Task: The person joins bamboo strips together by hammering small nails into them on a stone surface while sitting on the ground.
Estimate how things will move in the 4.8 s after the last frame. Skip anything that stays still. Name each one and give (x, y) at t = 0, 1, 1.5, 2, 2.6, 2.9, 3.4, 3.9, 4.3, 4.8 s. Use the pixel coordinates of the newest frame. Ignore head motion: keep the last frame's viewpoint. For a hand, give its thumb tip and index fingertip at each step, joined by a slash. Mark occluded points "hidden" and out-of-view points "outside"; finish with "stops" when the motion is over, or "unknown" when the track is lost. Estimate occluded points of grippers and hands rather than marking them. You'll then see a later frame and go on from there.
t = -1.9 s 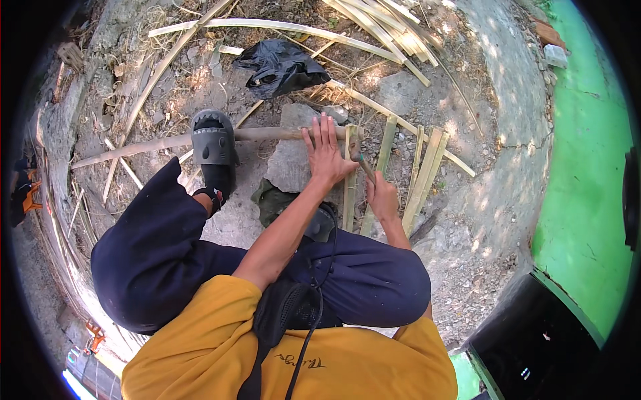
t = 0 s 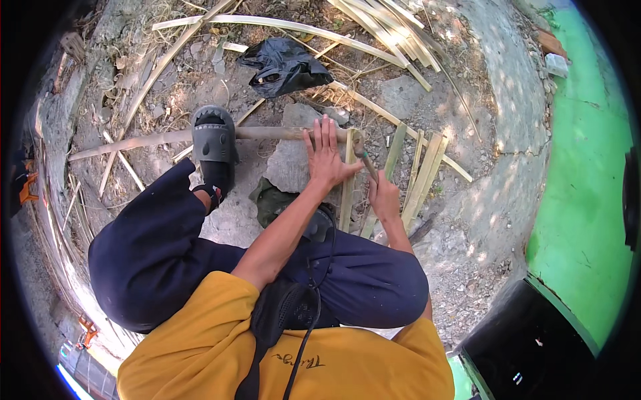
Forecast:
hammer with teal handle: (372, 171) (379, 179) (377, 187) (376, 184) (373, 183) (373, 182) (372, 179) (370, 191) (373, 182) (376, 175)
yellowish bamboo strip: (347, 190) (348, 188) (349, 187) (350, 185) (350, 186) (351, 185) (352, 183) (350, 193) (350, 196) (350, 203)
left hand: (361, 160)/(329, 116) (360, 164)/(338, 126) (356, 146)/(349, 155) (355, 135)/(357, 150) (356, 134)/(356, 155) (356, 134)/(356, 155) (357, 131)/(352, 152) (356, 145)/(347, 167) (356, 153)/(351, 170) (359, 167)/(360, 178)
right hand: (368, 179)/(373, 176) (361, 186)/(371, 187) (349, 194)/(362, 195) (350, 194)/(363, 195) (349, 194)/(360, 194) (350, 194)/(361, 194) (352, 190)/(364, 191) (353, 201)/(361, 205) (374, 191)/(378, 193) (381, 184)/(386, 179)

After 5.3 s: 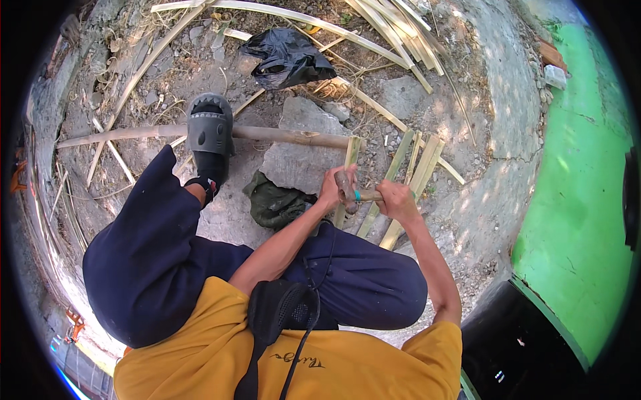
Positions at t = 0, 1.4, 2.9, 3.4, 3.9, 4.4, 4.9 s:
hammer with teal handle: (369, 195) (366, 185) (367, 172) (369, 195) (370, 171) (380, 177) (364, 169)
yellowish bamboo strip: (342, 208) (342, 199) stops
left hand: (353, 164)/(355, 175) (351, 182)/(328, 126) (350, 179)/(328, 125) (347, 176)/(326, 124) (353, 182)/(329, 126) (352, 182)/(329, 126) unknown
right hand: (375, 188)/(382, 182) (368, 186)/(372, 186) (369, 184)/(372, 181) (363, 186)/(369, 184) (369, 180)/(374, 181) (367, 182)/(369, 183) (364, 179)/(366, 178)

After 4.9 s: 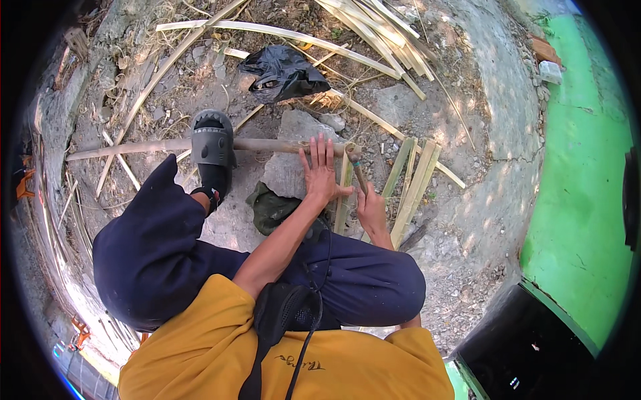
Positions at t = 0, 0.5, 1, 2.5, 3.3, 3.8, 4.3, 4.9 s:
hammer with teal handle: (361, 177) (364, 180) (380, 169) (383, 184) (375, 175) (381, 175) (375, 175) (372, 175)
long brown bamboo pole: (237, 144) (239, 144) (236, 143) (216, 154) (213, 144) (206, 143) stops
right hand: (360, 187)/(363, 186) (365, 188)/(368, 187) (361, 169)/(371, 173) (353, 193)/(370, 190) (353, 171)/(367, 173) (355, 176)/(370, 176) (350, 181)/(365, 178) (348, 179)/(362, 177)

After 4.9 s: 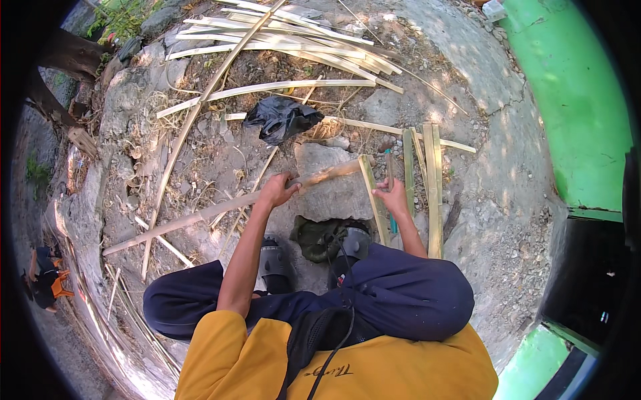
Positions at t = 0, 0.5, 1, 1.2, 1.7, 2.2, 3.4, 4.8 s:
hammer with teal handle: (391, 176) (388, 181) (386, 183) (390, 182) (409, 171) (421, 194) (434, 213) (425, 220)
long brown bamboo pole: (235, 203) (235, 209) (234, 211) (240, 208) (231, 205) (232, 181) (222, 154) (228, 166)
yellowish bamboo strip: (376, 205) (373, 208) (372, 210) (373, 210) (382, 203) (390, 188) (399, 158) (391, 171)
left hand: (301, 183)/(292, 178) (296, 187)/(287, 184) (306, 189)/(291, 182) (326, 184)/(313, 172) (318, 178)/(305, 178) (317, 147)/(302, 159) (314, 117)/(297, 115) (312, 133)/(298, 132)
right hand: (372, 188)/(383, 181) (370, 196)/(382, 188) (370, 199)/(381, 192) (370, 197)/(381, 189) (385, 184)/(399, 175) (399, 207)/(410, 203) (409, 230)/(426, 224) (410, 241)/(421, 237)

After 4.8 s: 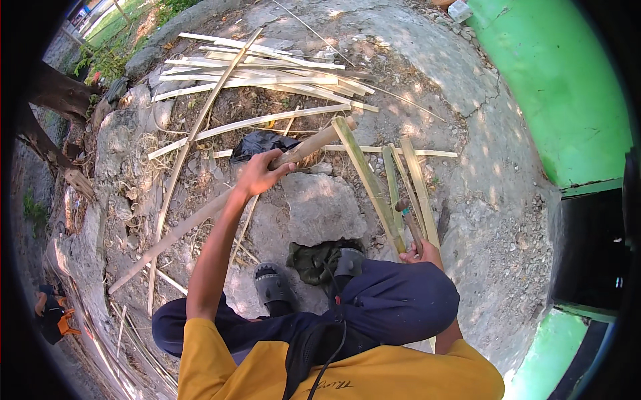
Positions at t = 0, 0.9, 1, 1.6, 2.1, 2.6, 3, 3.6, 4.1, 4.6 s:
hammer with teal handle: (415, 232) (404, 208) (403, 208) (421, 206) (468, 167) (428, 171) (448, 217) (450, 230) (469, 256) (438, 263)
long brown bamboo pole: (222, 201) (244, 224) (245, 224) (245, 217) (256, 213) (231, 225) stops
yellowish bamboo strip: (373, 190) (379, 217) stops
green bamboo strip: (393, 190) (393, 190) (399, 198) (412, 188) (470, 176) (404, 176) (389, 176) (393, 174) (418, 209) (384, 215)
left hand: (296, 164)/(284, 164) (310, 198)/(301, 189) (312, 198)/(305, 188) (317, 188)/(310, 180) (317, 183)/(310, 171) (410, 185)/(411, 180) (388, 162)/(394, 169) (336, 132)/(341, 156) (263, 187)/(248, 180) (244, 188)/(235, 188)
right hand: (402, 253)/(413, 248) (398, 217)/(407, 214) (394, 217)/(406, 213) (407, 217)/(419, 215) (455, 177)/(468, 178) (407, 174)/(417, 178) (424, 228)/(434, 223) (426, 242)/(442, 244) (445, 264)/(462, 267) (414, 275)/(430, 274)

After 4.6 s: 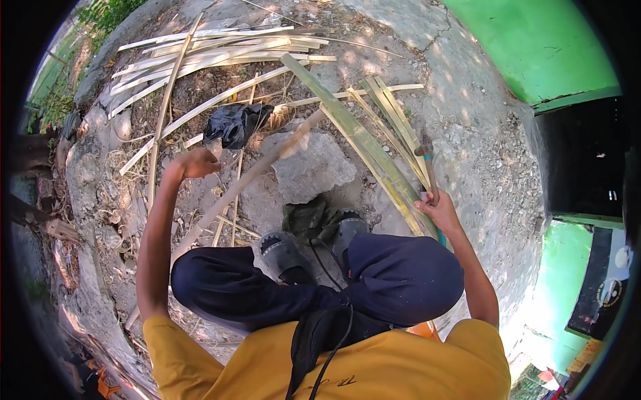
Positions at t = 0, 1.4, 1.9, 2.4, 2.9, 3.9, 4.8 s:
hammer with teal handle: (433, 185) (413, 228) (412, 230) (414, 230) (420, 233) (402, 223) (402, 225)
green bamboo strip: (369, 148) (357, 170) (354, 172) stops
left hand: (221, 166)/(211, 171) (334, 135)/(329, 140) (331, 137)/(328, 141) (331, 138)/(328, 142) (317, 134)/(309, 144) (235, 111)/(229, 101) (242, 117)/(244, 119)
right hand: (413, 202)/(428, 197) (419, 231)/(427, 235) (419, 235)/(426, 240) (419, 236)/(426, 242) (416, 234)/(423, 240) (394, 226)/(404, 230) (398, 232)/(404, 232)

